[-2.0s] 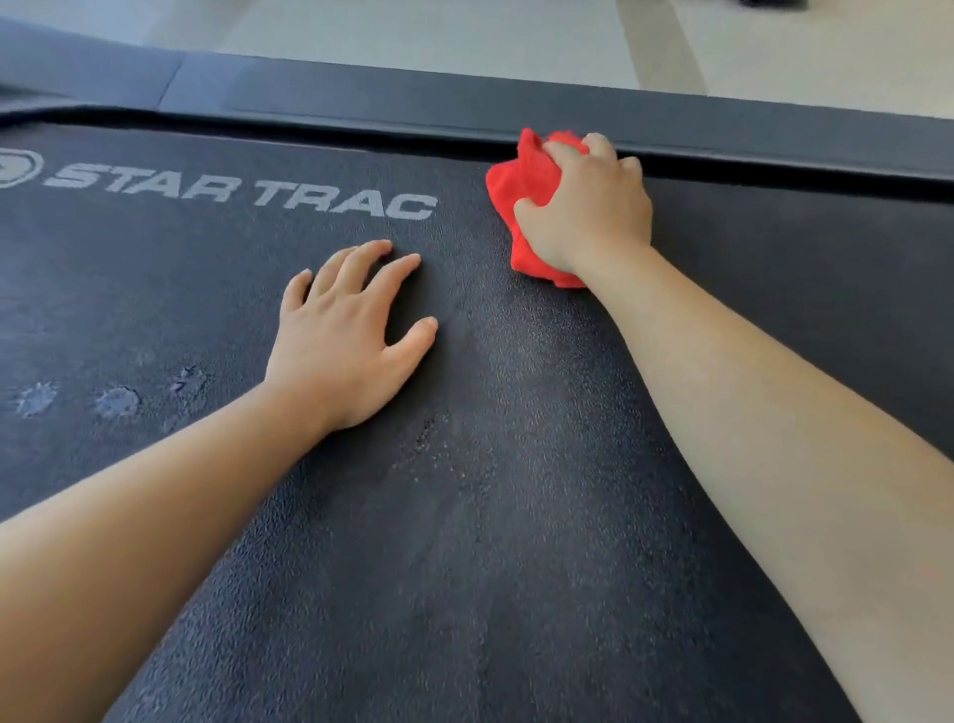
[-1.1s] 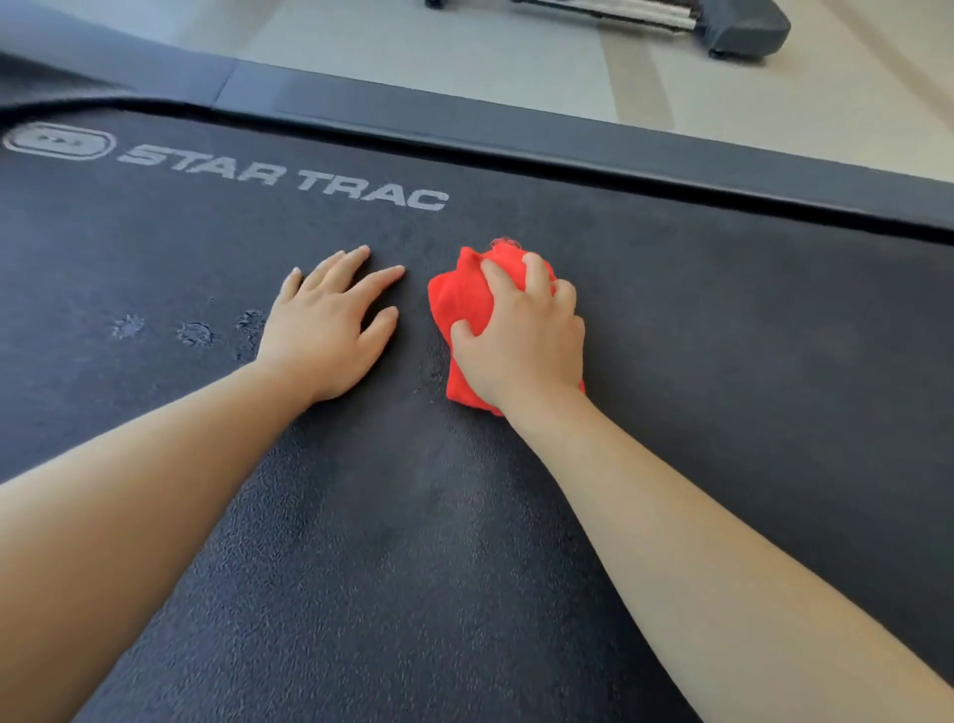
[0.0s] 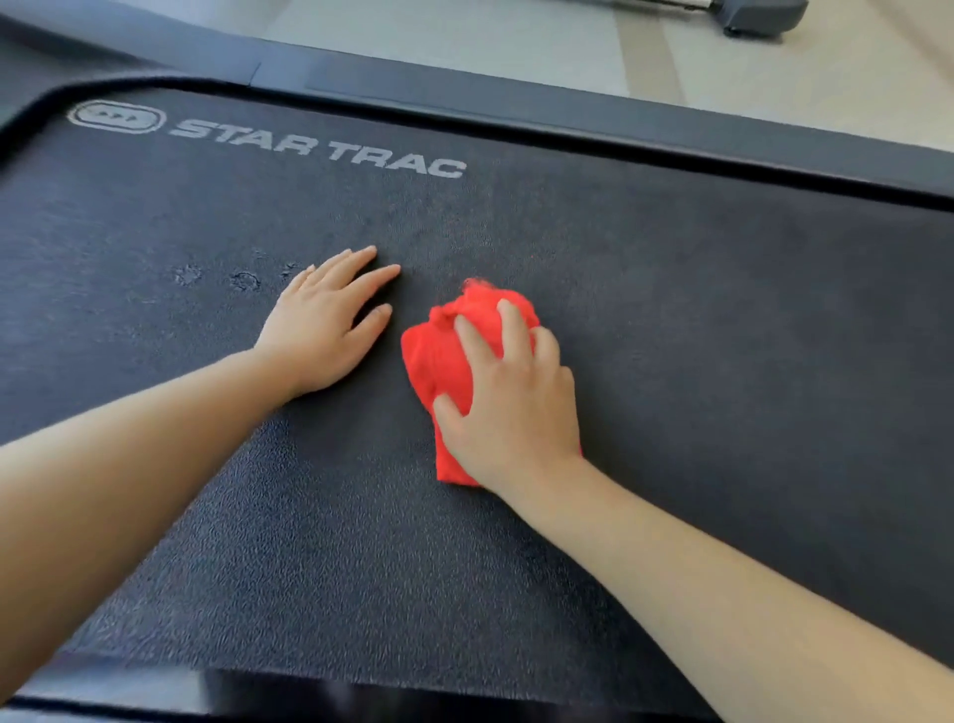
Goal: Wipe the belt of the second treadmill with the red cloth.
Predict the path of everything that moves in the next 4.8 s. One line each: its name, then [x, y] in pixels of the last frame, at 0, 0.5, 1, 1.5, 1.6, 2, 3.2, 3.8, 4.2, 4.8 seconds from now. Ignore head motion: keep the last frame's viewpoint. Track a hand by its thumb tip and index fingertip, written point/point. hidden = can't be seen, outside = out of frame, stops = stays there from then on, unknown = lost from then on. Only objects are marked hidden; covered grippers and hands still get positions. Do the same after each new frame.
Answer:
red cloth: [477, 380] [474, 292] [473, 264] [477, 175] [478, 175] [472, 230] [378, 418] [361, 430] [349, 434] [325, 485]
left hand: [384, 304]/[395, 261] [379, 274]/[383, 231] [392, 238]/[394, 199] [393, 235]/[398, 199] [394, 237]/[399, 198] [395, 240]/[399, 201] [304, 355]/[326, 304] [283, 379]/[310, 324] [285, 378]/[312, 323] [259, 394]/[292, 337]
right hand: [436, 391]/[459, 310] [440, 284]/[468, 229] [444, 256]/[472, 203] [456, 162]/[483, 124] [457, 165]/[483, 124] [454, 227]/[475, 175] [346, 425]/[387, 350] [328, 437]/[367, 360] [311, 402]/[364, 352] [297, 481]/[339, 410]

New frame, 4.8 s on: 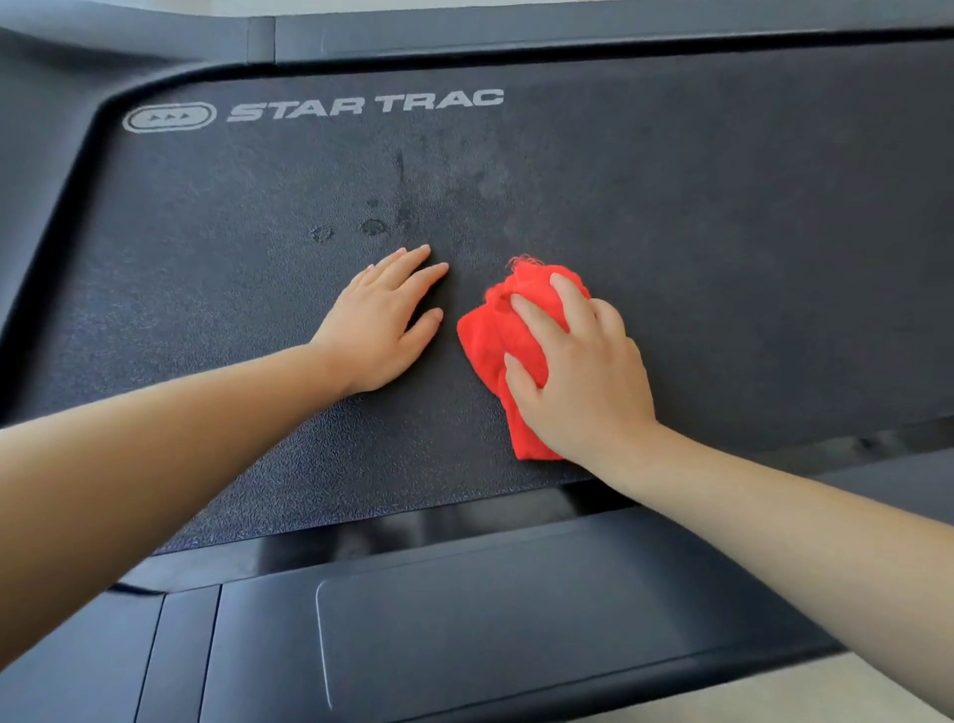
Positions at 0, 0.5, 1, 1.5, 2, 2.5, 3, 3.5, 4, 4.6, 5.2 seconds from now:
red cloth: [529, 355] [496, 248] [462, 140] [448, 97] [461, 245] [420, 320] [425, 407] [393, 342] [394, 314] [420, 146] [417, 102]
left hand: [435, 309]/[440, 259] [397, 232]/[395, 183] [396, 163]/[386, 126] [398, 158]/[389, 124] [368, 249]/[366, 206] [321, 390]/[319, 330] [320, 389]/[318, 330] [321, 388]/[318, 327] [309, 327]/[307, 271] [353, 158]/[349, 121] [352, 158]/[351, 123]
right hand: [510, 355]/[518, 296] [472, 232]/[484, 184] [445, 122]/[455, 83] [433, 86]/[443, 53] [439, 241]/[446, 190] [382, 319]/[394, 260] [394, 429]/[397, 344] [365, 358]/[361, 293] [361, 316]/[371, 253] [396, 135]/[413, 93] [396, 95]/[406, 57]

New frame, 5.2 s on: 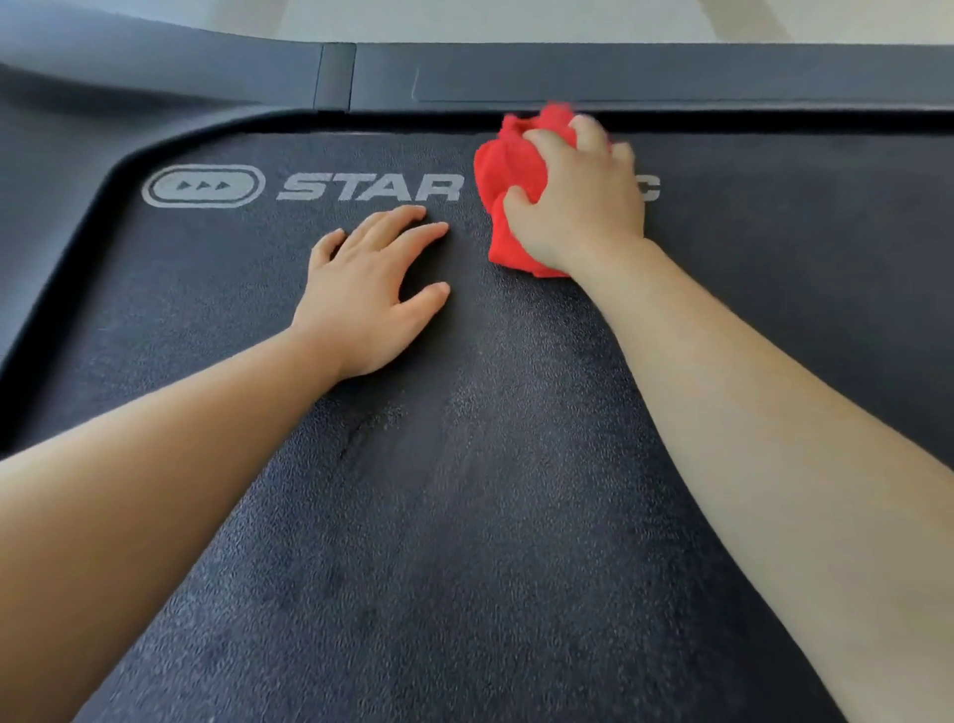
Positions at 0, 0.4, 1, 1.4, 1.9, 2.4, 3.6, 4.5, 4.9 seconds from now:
red cloth: [538, 191] [455, 229] [413, 372] [358, 260] [384, 229] [370, 232] [185, 209] [102, 416] outside
left hand: [442, 281]/[444, 219] [342, 253]/[329, 199] [330, 272]/[322, 217] [251, 321]/[226, 256] [261, 276]/[254, 217] [268, 275]/[258, 219] [59, 279]/[62, 220] outside outside
right hand: [513, 183]/[532, 126] [425, 219]/[439, 158] [369, 383]/[383, 298] [322, 258]/[336, 188] [352, 221]/[370, 160] [338, 226]/[350, 162] [135, 209]/[151, 150] [34, 442]/[47, 359] outside

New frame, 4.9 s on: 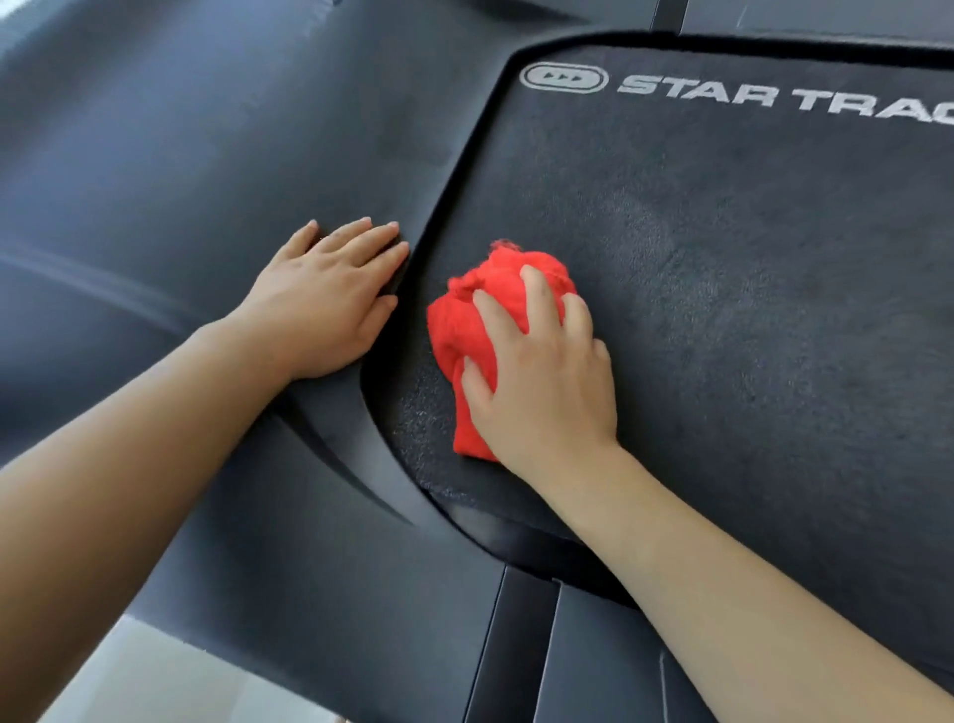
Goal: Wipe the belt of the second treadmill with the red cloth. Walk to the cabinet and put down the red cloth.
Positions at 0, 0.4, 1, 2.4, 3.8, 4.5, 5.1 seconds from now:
red cloth: [501, 349] [468, 335] [612, 380] outside hidden hidden hidden
left hand: [392, 296]/[404, 240] [370, 333]/[383, 281] [470, 349]/[483, 289] [803, 381]/[824, 328] unknown
right hand: [466, 359]/[479, 288] [432, 337]/[444, 272] [587, 374]/[604, 306] outside unknown

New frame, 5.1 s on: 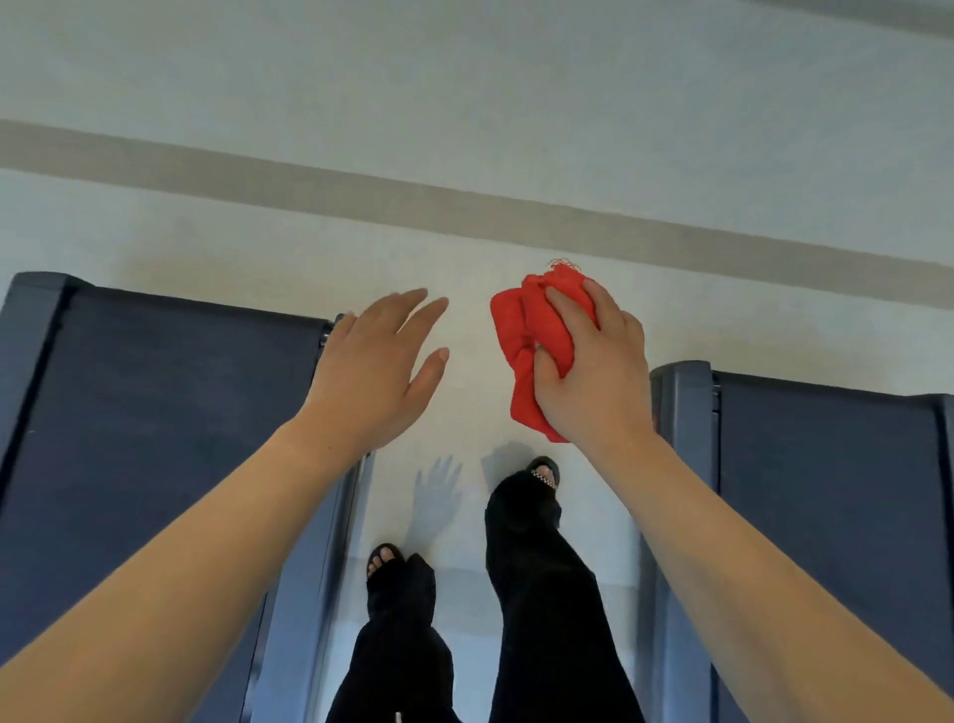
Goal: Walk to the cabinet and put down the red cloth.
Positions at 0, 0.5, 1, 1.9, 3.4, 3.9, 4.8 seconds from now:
red cloth: [546, 347] outside outside outside outside outside outside
left hand: [439, 345]/[440, 292] outside outside outside outside outside outside
right hand: [541, 345]/[551, 284] outside outside outside outside outside outside

